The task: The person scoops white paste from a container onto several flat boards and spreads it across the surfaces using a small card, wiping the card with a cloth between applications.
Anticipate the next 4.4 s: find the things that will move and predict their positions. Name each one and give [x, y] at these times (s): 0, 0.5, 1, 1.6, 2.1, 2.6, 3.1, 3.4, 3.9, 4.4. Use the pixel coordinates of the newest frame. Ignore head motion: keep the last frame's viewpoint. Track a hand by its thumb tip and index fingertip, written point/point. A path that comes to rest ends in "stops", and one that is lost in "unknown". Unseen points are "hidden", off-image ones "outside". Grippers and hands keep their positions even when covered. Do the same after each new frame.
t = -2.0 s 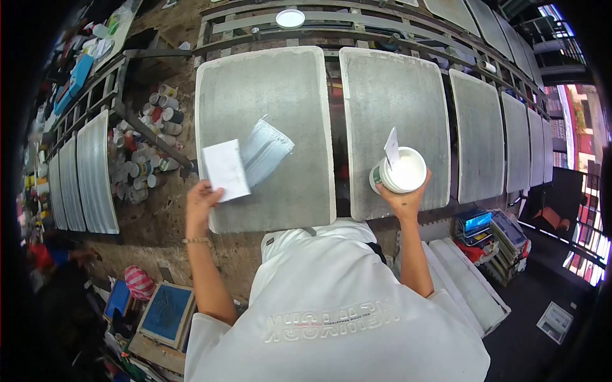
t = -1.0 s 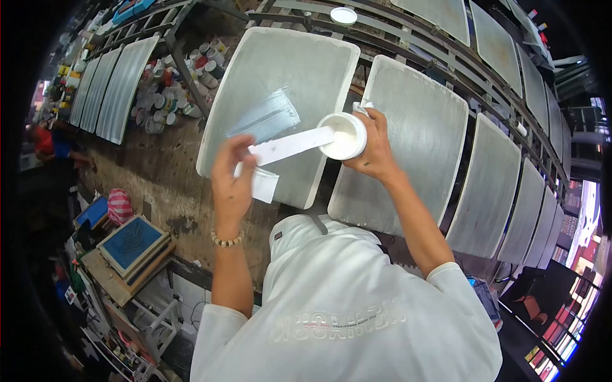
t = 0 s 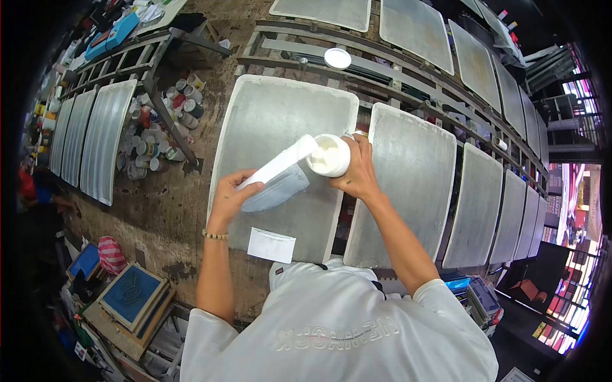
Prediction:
white paste tub with green label: [329, 156] [323, 137] [372, 189] [390, 196] [353, 167] [392, 193] [446, 195] [448, 184] [454, 182] [483, 188]
long flat white spatula stick: [277, 165] [235, 128] [260, 124] [268, 128] [303, 175] [365, 206] [420, 211] [417, 188] [382, 153] [445, 172]
crumpled white cloth: [356, 135] [374, 154] [390, 174] [410, 186] [379, 144] [412, 168] [458, 178] hidden hidden hidden
left hand: [261, 182]/[259, 173] [229, 150]/[224, 143] [253, 148]/[254, 135] [250, 150]/[255, 135] [274, 189]/[284, 180] [357, 202]/[363, 199] [407, 215]/[407, 210] [404, 198]/[405, 190] [372, 167]/[368, 158] [437, 185]/[438, 176]
right hand: [335, 177]/[343, 138] [323, 161]/[339, 122] [358, 209]/[385, 175] [375, 212]/[406, 183] [355, 185]/[369, 146] [389, 203]/[406, 172] [440, 205]/[455, 179] [442, 197]/[457, 171] [445, 197]/[461, 170] [468, 199]/[488, 181]

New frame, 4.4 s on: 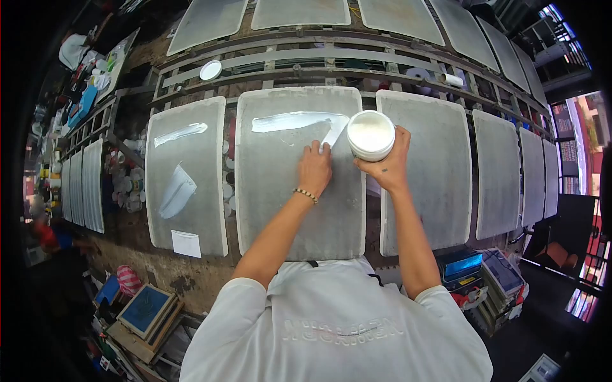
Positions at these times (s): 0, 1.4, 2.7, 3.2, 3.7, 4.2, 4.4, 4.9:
small white spreading card: [185, 244] [185, 244] [185, 244] [185, 244] [183, 244] [160, 139] [170, 132] [172, 219]
white paste tub with green label: [370, 136] [371, 159] [434, 118] [429, 121] stops
long flat white spatula stick: [332, 135] [259, 168] [442, 118] stops
crumpled white cloth: hidden hidden hidden [433, 183] [285, 227] [252, 245] [252, 250] [256, 211]
left hand: [328, 154]/[327, 143] [250, 190]/[251, 183] [437, 119]/[425, 112] [263, 236]/[260, 234] [186, 245]/[185, 247] [155, 137]/[154, 135] [164, 131]/[166, 128] [164, 221]/[169, 210]
right hand: [358, 160]/[385, 124] [353, 181]/[378, 145] [414, 129]/[445, 116] [436, 179]/[443, 174] [281, 232]/[286, 214] [250, 247]/[253, 235] [251, 252]/[254, 240] [260, 210]/[257, 201]

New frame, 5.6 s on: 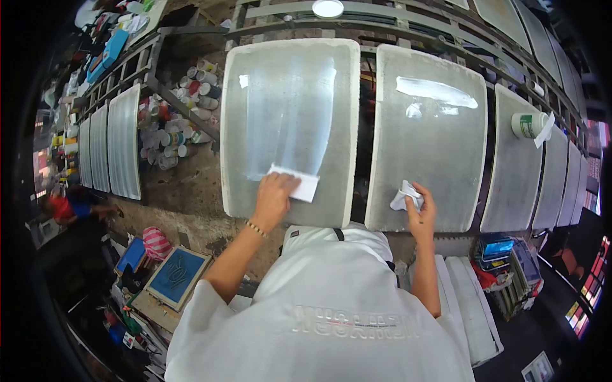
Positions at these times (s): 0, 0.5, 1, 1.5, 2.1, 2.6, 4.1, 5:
small white spreading card: [296, 184] [260, 66] [256, 50] [245, 158] [273, 77] [283, 174] [325, 213] [427, 174]
crumpled white cloth: [406, 196] [392, 201] [378, 191] [352, 179] [378, 197] [392, 194] [423, 197] [470, 213]
left hand: [286, 189]/[297, 179] [250, 72]/[260, 62] [244, 48]/[255, 44] [239, 164]/[247, 151] [260, 77]/[270, 72] [270, 179]/[280, 166] [310, 220]/[314, 206] [406, 176]/[420, 162]
right hand: [408, 196]/[413, 182] [394, 202]/[398, 188] [377, 192]/[380, 178] [352, 179]/[351, 165] [379, 199]/[377, 183] [395, 195]/[394, 180] [426, 198]/[424, 184] [471, 215]/[476, 202]

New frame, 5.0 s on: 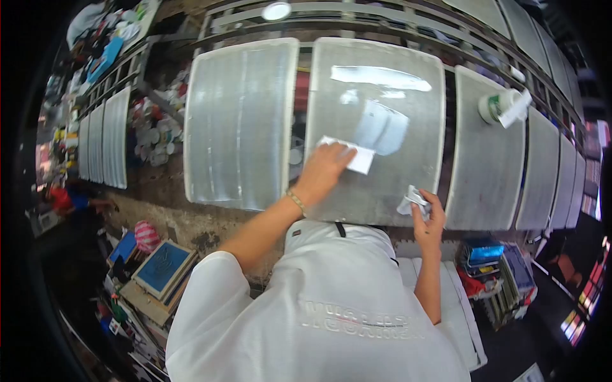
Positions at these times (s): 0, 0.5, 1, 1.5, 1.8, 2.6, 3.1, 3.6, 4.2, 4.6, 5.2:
small white spreading card: [352, 156] [250, 56] [246, 216] [280, 50] [274, 100] [246, 61] [244, 188] [214, 77] [218, 200] [282, 182] [331, 204]
crumpled white cloth: [413, 202] [372, 180] [333, 172] [372, 191] [364, 190] [346, 189] [308, 176] [312, 169] [298, 163] [344, 177] [405, 191]
left hand: [334, 160]/[348, 145] [237, 61]/[246, 52] [234, 222]/[242, 206] [267, 54]/[277, 47] [260, 103]/[270, 93] [227, 67]/[238, 56] [233, 196]/[242, 183] [202, 82]/[210, 72] [207, 206]/[213, 193] [269, 191]/[279, 175] [327, 214]/[334, 196]
right hand: [415, 204]/[420, 189] [375, 182]/[375, 166] [337, 175]/[331, 159] [373, 194]/[373, 179] [366, 192]/[366, 176] [350, 192]/[344, 177] [310, 179]/[305, 164] [317, 172]/[310, 157] [299, 164]/[293, 150] [349, 180]/[344, 163] [408, 193]/[409, 177]

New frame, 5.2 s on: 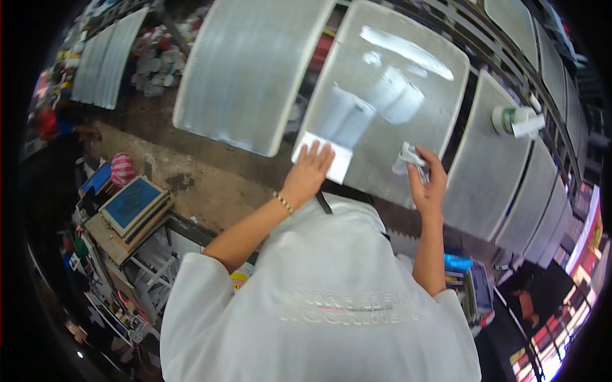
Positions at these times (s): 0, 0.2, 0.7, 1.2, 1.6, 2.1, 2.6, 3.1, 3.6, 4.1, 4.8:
small white spreading card: [325, 158] [281, 102] outside [193, 108] [173, 142] [394, 135] [380, 165] [284, 1] [240, 107] [219, 58] [212, 149]
crumpled white cloth: [410, 160] [394, 154] [336, 140] [290, 97] [308, 112] [426, 183] [438, 209] [401, 191] [366, 163] [343, 141] [307, 126]
left hand: [318, 168]/[331, 150] [261, 106]/[279, 93] outside [182, 116]/[192, 102] [163, 150]/[172, 137] [383, 137]/[400, 127] [378, 177]/[385, 160] outside [228, 117]/[240, 100] [204, 62]/[215, 50] [201, 157]/[212, 141]
right hand: [413, 163]/[417, 147] [395, 157]/[399, 140] [339, 144]/[344, 128] [290, 102]/[290, 84] [309, 119]/[309, 101] [422, 187]/[438, 174] [443, 210]/[457, 198] [403, 195]/[413, 180] [367, 165]/[377, 149] [343, 148]/[346, 128] [310, 130]/[309, 113]

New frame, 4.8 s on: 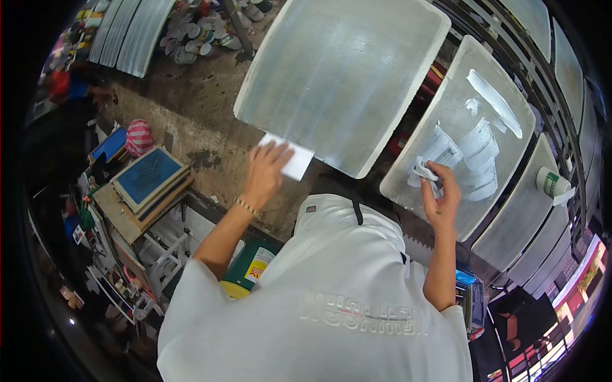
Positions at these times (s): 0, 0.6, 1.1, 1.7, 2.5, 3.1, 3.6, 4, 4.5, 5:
small white spreading card: [290, 158] [317, 11] [277, 155] [293, 186] [488, 166] [489, 217] [482, 206] [465, 202] [425, 191] [455, 172]
white paste tub with green label: [553, 183] [553, 183] [553, 183] [553, 183] [553, 183] [555, 185] [559, 174] [531, 76] [534, 54] [545, 74]
long flat white spatula stick: [564, 197] [564, 197] [564, 197] [564, 197] [564, 197] [559, 190] [565, 181] [534, 76] [536, 51] [550, 70]
crumpled white cloth: [425, 174] [410, 169] [406, 166] [424, 205] [497, 254] [536, 203] hidden hidden hidden hidden
left hand: [274, 163]/[291, 148] [299, 10]/[311, 6] [259, 163]/[277, 149] [279, 194]/[293, 180] [475, 163]/[491, 162] [479, 223]/[492, 215] [468, 213]/[484, 202] [450, 212]/[468, 197] [416, 201]/[424, 186] [441, 184]/[457, 165]
right hand: [425, 178]/[430, 162] [412, 173]/[414, 156] [409, 169]/[411, 153] [425, 207]/[430, 192] [499, 255]/[505, 246] [542, 183]/[557, 185] [548, 174]/[559, 171] [517, 86]/[531, 72] [521, 60]/[536, 55] [536, 73]/[547, 74]

